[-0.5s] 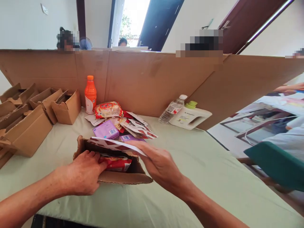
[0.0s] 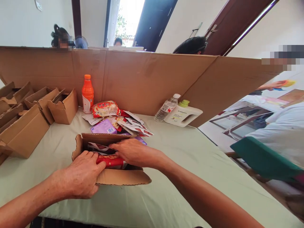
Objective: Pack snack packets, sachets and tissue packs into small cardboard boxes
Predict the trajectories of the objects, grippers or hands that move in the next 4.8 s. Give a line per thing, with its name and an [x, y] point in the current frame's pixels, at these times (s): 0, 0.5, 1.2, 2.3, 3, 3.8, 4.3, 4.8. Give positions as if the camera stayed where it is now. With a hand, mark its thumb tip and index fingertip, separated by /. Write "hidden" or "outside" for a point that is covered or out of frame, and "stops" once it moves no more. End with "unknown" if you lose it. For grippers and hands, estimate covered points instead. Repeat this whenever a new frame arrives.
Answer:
small cardboard box: [110, 161] [110, 159] [109, 155] [110, 156] [112, 152] [111, 152] [109, 153] [149, 189]
white sachet with brown squares: [101, 148] [98, 148] [103, 149] [109, 149] hidden hidden hidden hidden
left hand: [92, 184]/[100, 170] [89, 179]/[101, 169] [83, 173]/[94, 169] [86, 170]/[98, 163] [85, 157]/[84, 142] [87, 153]/[93, 149] [85, 154]/[92, 148] [107, 184]/[121, 173]
right hand: [117, 151]/[111, 151] [106, 152]/[100, 149] [127, 156]/[117, 152] [137, 150]/[130, 149] [147, 152]/[128, 136] [124, 172]/[114, 149] [122, 172]/[106, 149] [166, 215]/[143, 179]

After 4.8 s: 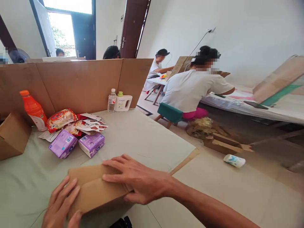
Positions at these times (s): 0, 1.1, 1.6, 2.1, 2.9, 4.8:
small cardboard box: [99, 190] [133, 118] stops
small cardboard box: [12, 136] [12, 136] [12, 136] [6, 148] [59, 191] [48, 191]
colourful snack bag: [61, 119] [61, 119] [61, 119] [61, 119] [61, 119] [86, 109]
left hand: [72, 209]/[79, 188] [108, 186]/[104, 173] [37, 170]/[38, 157] outside outside outside
right hand: [125, 200]/[101, 180] [137, 107]/[140, 102] [111, 155]/[109, 151] [110, 154]/[107, 150] [111, 165]/[107, 163] [87, 136]/[87, 140]

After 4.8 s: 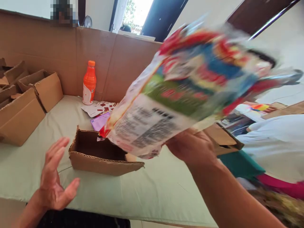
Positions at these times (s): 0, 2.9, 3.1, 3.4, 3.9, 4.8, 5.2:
small cardboard box: [102, 154] [117, 158] [117, 161] [119, 168] [117, 162] [126, 153] [130, 152]
colourful snack bag: [181, 95] hidden [182, 88] [114, 150] [101, 156] [119, 149] [119, 149]
left hand: [75, 172]/[66, 149] [85, 160]/[88, 162] [85, 160]/[89, 161] [86, 161]/[90, 163] [87, 164]/[93, 163] [92, 153]/[93, 138] [86, 161]/[94, 164]

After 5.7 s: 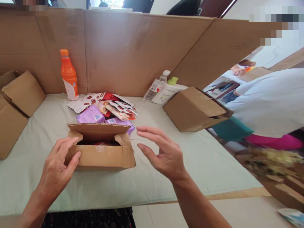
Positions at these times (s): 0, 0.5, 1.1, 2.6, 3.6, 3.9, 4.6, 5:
small cardboard box: [101, 148] [100, 148] [98, 159] [213, 153] stops
small cardboard box: [11, 127] [11, 127] [11, 127] [11, 127] [34, 136] [91, 166] [98, 155] [83, 157]
left hand: [76, 151]/[78, 139] [75, 152]/[80, 144] [73, 155]/[80, 150] [90, 196]/[99, 181] outside/[8, 154] [31, 193]/[45, 190] [57, 187]/[62, 181] [47, 188]/[51, 180]
right hand: [137, 142]/[131, 131] [123, 169]/[115, 145] [119, 171]/[102, 152] unknown

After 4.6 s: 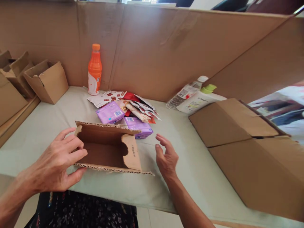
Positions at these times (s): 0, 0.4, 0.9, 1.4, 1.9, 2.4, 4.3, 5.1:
small cardboard box: [108, 149] [101, 148] [110, 149] [109, 146] [101, 149] [102, 151] [97, 156] [74, 160]
purple tissue pack: [110, 113] [110, 113] [110, 113] [107, 115] [110, 121] [108, 120] [107, 119] [92, 155]
left hand: [83, 163]/[86, 160] [74, 162]/[78, 157] [67, 164]/[77, 164] [66, 167]/[77, 167] [67, 166]/[76, 169] [67, 166]/[76, 169] [69, 168]/[76, 173] [70, 167]/[76, 174]
right hand: [157, 145]/[155, 137] [121, 197]/[107, 166] [165, 150]/[147, 150] [116, 122]/[106, 102] [115, 129]/[108, 109] [111, 129]/[110, 124] [109, 119]/[113, 101] [101, 163]/[96, 148]

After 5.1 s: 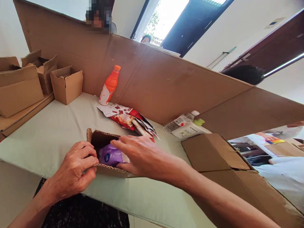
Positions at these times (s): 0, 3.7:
small cardboard box: [110, 154] [118, 150]
left hand: [93, 162]/[98, 169] [92, 158]/[100, 162]
right hand: [116, 164]/[112, 150] [191, 170]/[193, 150]

